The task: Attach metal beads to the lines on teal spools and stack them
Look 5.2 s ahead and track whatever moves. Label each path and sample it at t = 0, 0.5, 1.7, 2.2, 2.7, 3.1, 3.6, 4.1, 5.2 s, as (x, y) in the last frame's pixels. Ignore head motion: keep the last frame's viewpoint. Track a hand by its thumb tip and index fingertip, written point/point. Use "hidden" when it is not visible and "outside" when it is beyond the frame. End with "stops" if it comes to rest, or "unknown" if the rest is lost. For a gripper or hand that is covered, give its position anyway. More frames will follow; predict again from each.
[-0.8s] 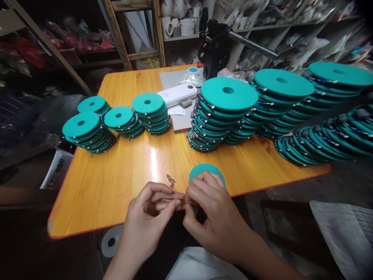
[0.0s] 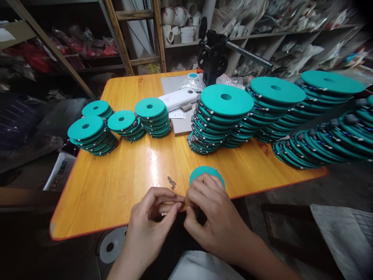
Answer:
left hand: (180, 203)/(176, 199) (178, 203)/(176, 198) (179, 201)/(181, 203) (178, 199)/(172, 201) (179, 199)/(171, 202) (179, 199)/(172, 202) (180, 200)/(172, 204) (181, 202)/(166, 210) (189, 200)/(194, 202)
right hand: (191, 207)/(192, 212) (190, 207)/(192, 212) (187, 203)/(190, 209) (189, 206)/(191, 211) (190, 205)/(192, 211) (190, 204)/(191, 211) (188, 204)/(186, 205) (194, 208)/(187, 199) (203, 199)/(202, 206)

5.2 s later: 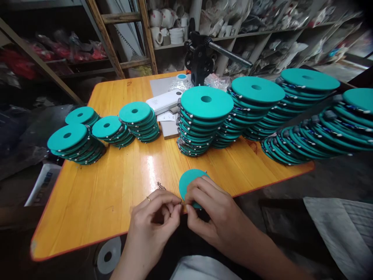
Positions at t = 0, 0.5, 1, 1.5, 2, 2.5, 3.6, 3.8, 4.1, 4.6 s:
teal spool: (193, 184) (193, 184) (193, 184) (193, 184) (193, 184) (198, 199) outside outside outside outside
left hand: (178, 206)/(182, 208) (177, 206)/(183, 208) (177, 208)/(185, 209) (177, 212)/(186, 214) (173, 220)/(182, 222) (178, 229)/(186, 235) unknown
right hand: (192, 205)/(190, 212) (192, 205)/(189, 214) (190, 205)/(187, 214) (192, 209)/(184, 211) (196, 211)/(191, 211) (198, 215)/(200, 179) outside outside outside outside

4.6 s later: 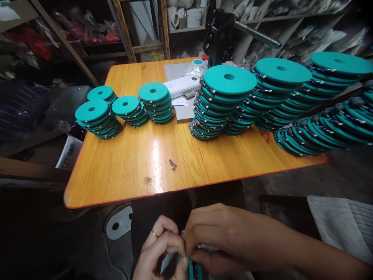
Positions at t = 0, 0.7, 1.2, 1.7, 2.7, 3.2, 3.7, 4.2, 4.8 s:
teal spool: (194, 269) (196, 270) (193, 266) (169, 194) (152, 86) stops
teal spool: (125, 105) (125, 105) (125, 105) (125, 105) (117, 107) (138, 150) (206, 164) (216, 164) (219, 155)
left hand: (186, 254)/(184, 261) (191, 268)/(182, 275) (192, 275)/(187, 259) (181, 216)/(144, 177) (119, 156)/(112, 145) (100, 152)/(113, 143) (182, 173)/(185, 158) (168, 184)/(172, 176) (162, 171)/(170, 165)
right hand: (198, 255)/(191, 258) (198, 267)/(194, 262) (217, 267)/(187, 271) (173, 220)/(162, 176) (118, 114)/(118, 111) (151, 160)/(137, 158) (211, 183)/(201, 169) (223, 181)/(212, 170) (185, 183)/(179, 187)

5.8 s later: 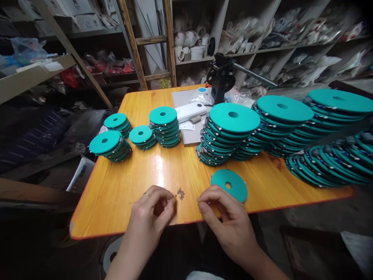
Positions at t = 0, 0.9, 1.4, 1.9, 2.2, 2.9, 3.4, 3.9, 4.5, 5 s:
small metal bead: (175, 196) (196, 203) (196, 204) (196, 204) (194, 206) (208, 207) (218, 208) hidden hidden (221, 228)
left hand: (174, 200)/(176, 205) (193, 206)/(193, 205) (194, 205)/(190, 205) (194, 206)/(189, 205) (192, 205)/(185, 206) (201, 215)/(199, 209) (214, 209)/(218, 211) (213, 208)/(217, 210) (217, 211)/(220, 217) (205, 221)/(214, 231)
right hand: (200, 203)/(199, 207) (200, 200)/(198, 204) (200, 200)/(198, 204) (198, 201)/(198, 205) (197, 207)/(194, 205) (209, 219)/(206, 219) (223, 208)/(223, 211) (226, 211)/(225, 213) (233, 213)/(226, 213) (243, 210)/(245, 181)

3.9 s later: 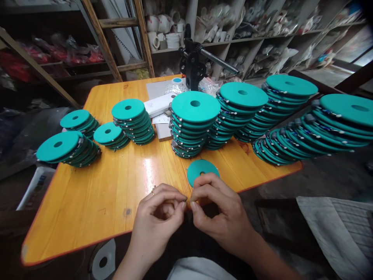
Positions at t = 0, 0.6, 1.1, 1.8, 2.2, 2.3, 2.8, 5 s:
teal spool: (202, 173) (202, 173) (202, 173) (191, 179) (202, 231) (202, 242) outside outside
left hand: (184, 202)/(187, 203) (187, 205)/(190, 210) (176, 216)/(183, 225) (184, 228)/(192, 239) unknown
right hand: (195, 203)/(193, 206) (201, 204)/(193, 206) (212, 199)/(213, 171) (195, 197)/(195, 166) (224, 264)/(201, 203) (219, 276)/(199, 204) outside/(175, 245) outside

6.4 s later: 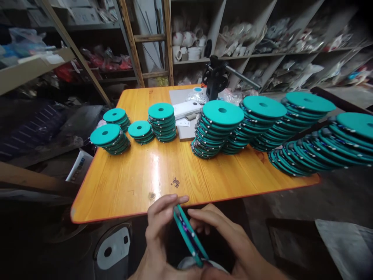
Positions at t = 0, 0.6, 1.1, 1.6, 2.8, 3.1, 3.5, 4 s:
teal spool: (190, 236) (154, 104) (159, 107) stops
teal spool: (139, 129) (139, 129) (132, 131) (137, 151) (215, 181) stops
left hand: (204, 267)/(170, 213) (142, 182)/(128, 163) (131, 178)/(123, 164) (107, 176)/(121, 163) (182, 205)/(184, 207) (169, 190)/(169, 185) (171, 184)/(171, 188) (183, 194)/(184, 196)
right hand: (198, 272)/(192, 218) (166, 109)/(158, 105) (126, 139)/(129, 133) (132, 163)/(130, 151) (195, 204)/(185, 201) (198, 198)/(192, 204) (194, 199)/(189, 202) (196, 198)/(196, 206)

